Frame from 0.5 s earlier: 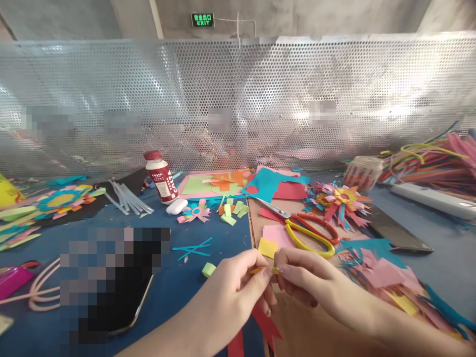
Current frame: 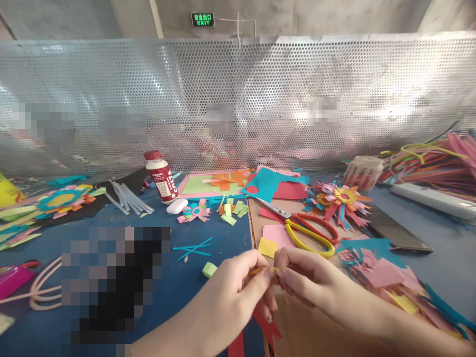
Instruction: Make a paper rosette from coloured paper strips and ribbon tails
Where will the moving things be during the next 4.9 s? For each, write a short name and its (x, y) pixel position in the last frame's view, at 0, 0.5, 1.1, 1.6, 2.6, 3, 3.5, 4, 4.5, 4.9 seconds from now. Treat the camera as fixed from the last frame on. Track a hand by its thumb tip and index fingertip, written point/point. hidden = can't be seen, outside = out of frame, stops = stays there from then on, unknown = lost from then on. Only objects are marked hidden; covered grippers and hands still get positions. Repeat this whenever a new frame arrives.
small yellow paper piece: (264, 270) (263, 274) (265, 275) (267, 275) (270, 281) (272, 290) (270, 291) (268, 286) (271, 282) (270, 271)
left hand: (279, 267)/(281, 293) (279, 264)/(281, 290) (274, 265)/(279, 291) (274, 268)/(280, 290) (282, 277)/(288, 296) (283, 289)/(284, 308) (280, 293)/(281, 311) (278, 286)/(277, 306) (279, 282)/(280, 301) (275, 266)/(285, 286)
right hand: (277, 271)/(287, 288) (275, 280)/(282, 295) (276, 272)/(290, 293) (278, 272)/(288, 293) (282, 278)/(293, 295) (282, 288)/(295, 300) (285, 295)/(292, 302) (285, 294)/(287, 304) (284, 278)/(282, 287) (286, 278)/(274, 271)

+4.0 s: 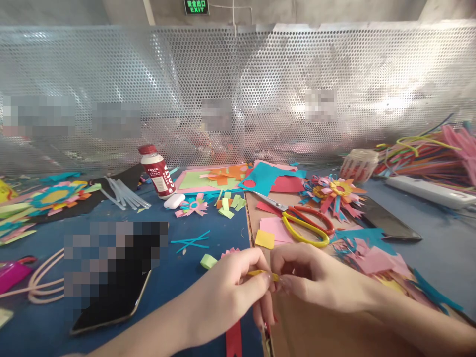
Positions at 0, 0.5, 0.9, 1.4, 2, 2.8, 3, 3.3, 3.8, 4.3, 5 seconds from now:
small yellow paper piece: (264, 275) (266, 271) (266, 260) (266, 254) (266, 249) (266, 243) (269, 250) (259, 252) (269, 252) (266, 267) (265, 257)
left hand: (273, 274)/(272, 292) (274, 270)/(274, 288) (271, 255)/(280, 274) (270, 252)/(283, 272) (265, 246)/(279, 267) (262, 242)/(269, 256) (266, 248)/(273, 263) (269, 250)/(269, 268) (269, 244)/(269, 274) (269, 252)/(271, 277) (269, 246)/(266, 270)
right hand: (280, 282)/(282, 291) (279, 267)/(277, 275) (281, 266)/(270, 260) (286, 267)/(278, 272) (289, 275)/(271, 267) (286, 249)/(272, 242) (278, 249)/(271, 256) (275, 248)/(273, 260) (276, 253)/(277, 266) (285, 278)/(273, 276) (286, 264)/(272, 264)

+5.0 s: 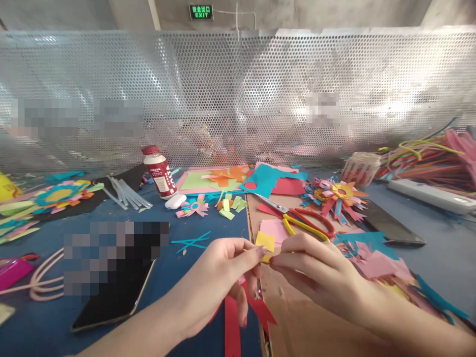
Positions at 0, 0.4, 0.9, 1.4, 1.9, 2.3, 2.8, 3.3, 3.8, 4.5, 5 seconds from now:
small yellow paper piece: (266, 259) (257, 255) (254, 257) (255, 258) (256, 256) (257, 256) (259, 253) (258, 254) (257, 258) (257, 253) (257, 261)
left hand: (269, 248)/(266, 272) (269, 254)/(269, 266) (267, 261)/(267, 267) (267, 258)/(267, 269) (268, 253)/(267, 265) (265, 257)/(266, 261) (265, 257)/(267, 264) (265, 260)/(268, 268) (272, 261)/(269, 266) (266, 253)/(264, 266) (269, 264)/(263, 276)
right hand: (287, 266)/(272, 266) (276, 265)/(271, 261) (270, 262)/(270, 265) (272, 268)/(270, 270) (275, 268)/(268, 265) (273, 257)/(276, 264) (278, 250)/(276, 259) (273, 259)/(272, 261) (271, 253)/(279, 262) (272, 251)/(274, 260) (271, 262)/(276, 270)

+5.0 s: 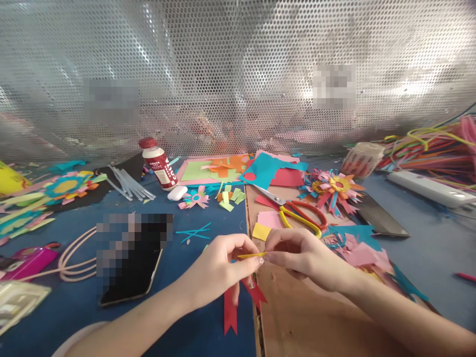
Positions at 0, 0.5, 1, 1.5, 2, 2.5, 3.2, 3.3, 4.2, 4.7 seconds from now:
small yellow paper piece: (252, 256) (254, 254) (252, 250) (259, 249) (258, 257) (257, 257) (259, 242) (261, 244) stops
left hand: (262, 259)/(256, 268) (266, 259)/(264, 269) (262, 253)/(261, 265) (262, 246)/(260, 263) (260, 252)/(261, 270) (259, 253)/(260, 274) (259, 246)/(257, 261) (260, 247)/(256, 264) (262, 250)/(261, 261) (261, 251)/(260, 262)
right hand: (264, 258)/(268, 263) (269, 258)/(271, 263) (268, 252)/(269, 258) (269, 248)/(264, 249) (273, 260)/(257, 259) (272, 264)/(258, 259) (273, 244)/(264, 243) (274, 241)/(266, 244) (272, 249)/(268, 249) (271, 251)/(267, 248)

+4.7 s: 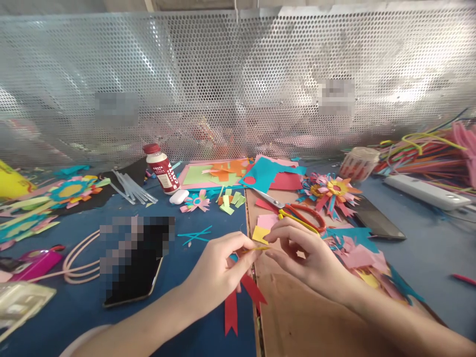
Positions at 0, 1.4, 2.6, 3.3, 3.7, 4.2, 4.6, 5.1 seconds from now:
small yellow paper piece: (260, 247) (260, 240) (263, 243) (263, 236) (262, 239) (260, 246) (258, 246) (251, 240)
left hand: (260, 252)/(260, 262) (260, 243)/(257, 246) (262, 247)/(258, 249) (258, 249)/(267, 240) (260, 243)/(264, 234) (258, 243)/(263, 237) (257, 243)/(256, 246) (250, 236)/(250, 240)
right hand: (270, 252)/(266, 249) (266, 244)/(264, 252) (267, 245)/(267, 254) (267, 245)/(273, 253) (270, 248)/(273, 253) (271, 246)/(272, 251) (266, 241)/(267, 249) (255, 240)/(261, 248)

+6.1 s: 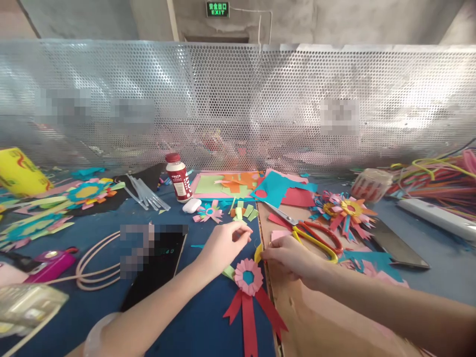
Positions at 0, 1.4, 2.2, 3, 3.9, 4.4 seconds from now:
left hand: (249, 233)/(254, 235) (260, 243)/(265, 239) (269, 243)/(273, 253) (276, 257)/(276, 248) (277, 257)/(283, 252) (274, 254)/(276, 251)
right hand: (263, 254)/(274, 258) (282, 255)/(274, 239) (288, 266)/(277, 261) (277, 259)/(277, 262) (283, 251)/(282, 259) (285, 251)/(283, 257)

